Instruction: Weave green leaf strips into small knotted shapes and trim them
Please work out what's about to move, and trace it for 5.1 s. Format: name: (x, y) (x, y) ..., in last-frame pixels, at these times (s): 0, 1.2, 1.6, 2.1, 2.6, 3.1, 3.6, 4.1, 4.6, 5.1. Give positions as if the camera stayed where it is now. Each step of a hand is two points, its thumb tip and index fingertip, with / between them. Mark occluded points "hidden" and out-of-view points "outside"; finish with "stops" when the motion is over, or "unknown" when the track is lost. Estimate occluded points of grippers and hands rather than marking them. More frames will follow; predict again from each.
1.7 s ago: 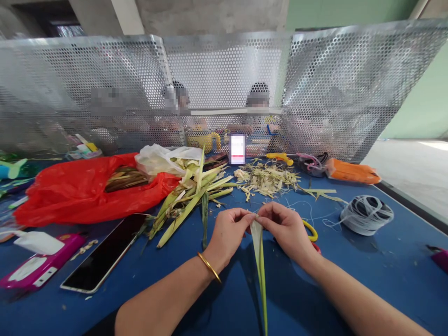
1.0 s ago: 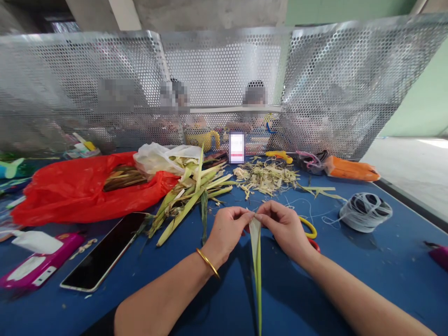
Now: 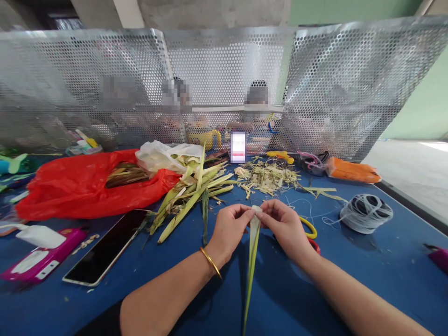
narrow green leaf strip: (253, 252) (251, 253) (251, 254) (247, 256) (245, 250) (242, 246) (246, 246) (247, 240) (253, 239) (252, 240)
right hand: (256, 210)/(261, 212) (258, 210)/(262, 216) (261, 210)/(264, 216) (256, 214)/(261, 219) (257, 214)/(263, 219) (257, 214)/(262, 219) (260, 213)/(265, 220) (255, 214)/(261, 218) stops

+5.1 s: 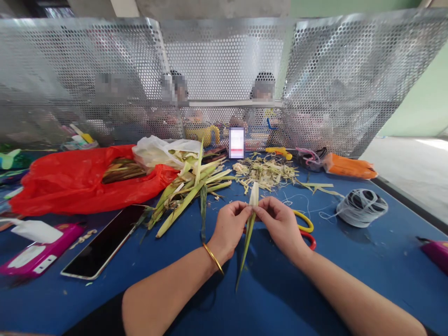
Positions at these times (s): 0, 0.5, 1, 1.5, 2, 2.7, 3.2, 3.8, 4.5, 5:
narrow green leaf strip: (249, 233) (250, 234) (250, 234) (247, 233) (252, 225) (247, 221) (246, 220) (247, 226) (244, 218) (230, 206)
left hand: (256, 208)/(254, 214) (255, 207)/(254, 212) (254, 210)/(253, 214) (252, 209)/(252, 212) (255, 208)/(255, 215) (252, 207)/(251, 213) (254, 208)/(250, 213) (257, 205)/(252, 209) (254, 201)/(248, 205) (233, 184)/(229, 188)
right hand: (255, 206)/(258, 213) (254, 208)/(257, 216) (254, 209)/(257, 217) (251, 210)/(256, 219) (254, 207)/(258, 214) (247, 212)/(252, 219) (245, 221)/(248, 225) (246, 219)/(251, 224) (245, 233)/(248, 235) (240, 262)/(238, 262)

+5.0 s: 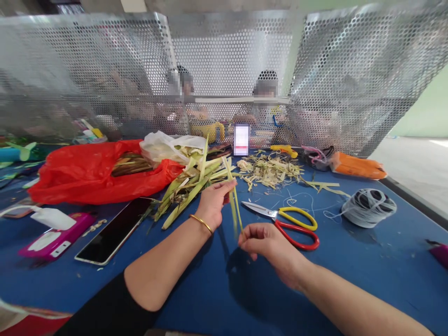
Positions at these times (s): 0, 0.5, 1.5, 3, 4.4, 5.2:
narrow green leaf strip: (234, 201) (248, 201) (250, 218) (243, 232) (250, 233) (250, 233)
long pale green leaf strip: (204, 159) (204, 159) (204, 159) (181, 113) (250, 210) (243, 221)
left hand: (238, 180)/(233, 184) (260, 196)/(256, 201) (242, 218)/(239, 230) (195, 140)/(194, 144) (264, 198)/(259, 207) (262, 199)/(259, 206)
right hand: (243, 255)/(241, 255) (275, 189)/(269, 189) (261, 217)/(263, 225) (262, 228)/(264, 238) (273, 189)/(276, 202) (270, 196)/(270, 193)

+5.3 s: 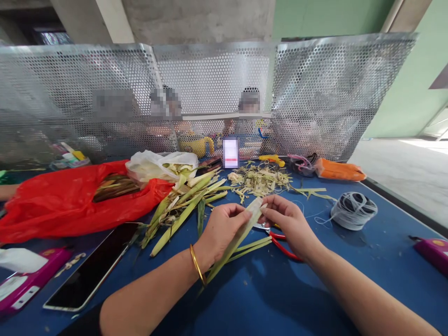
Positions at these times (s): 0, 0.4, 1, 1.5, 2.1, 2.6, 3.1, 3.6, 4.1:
long pale green leaf strip: (235, 238) (235, 240) (231, 242) (225, 245) (224, 244) (222, 246) (242, 248) (256, 235) (244, 225)
left hand: (253, 213)/(250, 221) (257, 213)/(254, 220) (255, 210)/(251, 219) (249, 203)/(245, 212) (234, 191)/(233, 199) (232, 189)/(231, 201) (240, 195)/(239, 203) (250, 210)/(248, 218) (235, 197)/(234, 203)
right hand: (259, 208)/(260, 207) (257, 209)/(261, 210) (255, 212)/(259, 217) (255, 220)/(256, 226) (259, 260)/(251, 268) (250, 215)/(248, 218) (238, 231)/(243, 239) (256, 217)/(257, 224) (290, 241)/(282, 246)

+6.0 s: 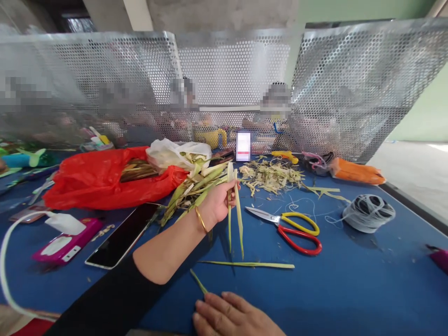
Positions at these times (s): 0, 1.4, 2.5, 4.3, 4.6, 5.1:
long pale green leaf strip: (234, 207) (250, 229) (249, 240) (218, 205) (230, 205) (242, 214)
thin split leaf strip: (204, 291) (255, 237) stops
left hand: (238, 181)/(238, 184) (274, 202)/(276, 218) (274, 212)/(269, 221) (232, 173)/(229, 179) (253, 194)/(251, 199) (259, 206)/(258, 211)
right hand: outside/(194, 315) (283, 200)/(282, 196) (272, 210)/(274, 215) (386, 213)/(361, 231) (296, 177)/(298, 172) (267, 223)/(265, 229)

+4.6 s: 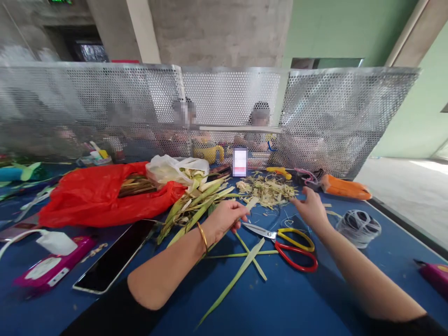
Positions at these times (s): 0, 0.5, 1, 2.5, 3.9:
long pale green leaf strip: (227, 220) (239, 229) (249, 236) (235, 222) (214, 223)
scissors with red and yellow handles: (284, 243) (284, 243) (284, 243) (283, 239) (282, 233)
left hand: (250, 209)/(247, 214) (256, 221)/(254, 226) (263, 227)/(260, 234) (253, 218)/(253, 226) (247, 206)/(246, 215)
right hand: (289, 192)/(291, 188) (264, 238)/(262, 245) (269, 227)/(273, 231) (297, 247)/(276, 231) (269, 234)/(271, 238)

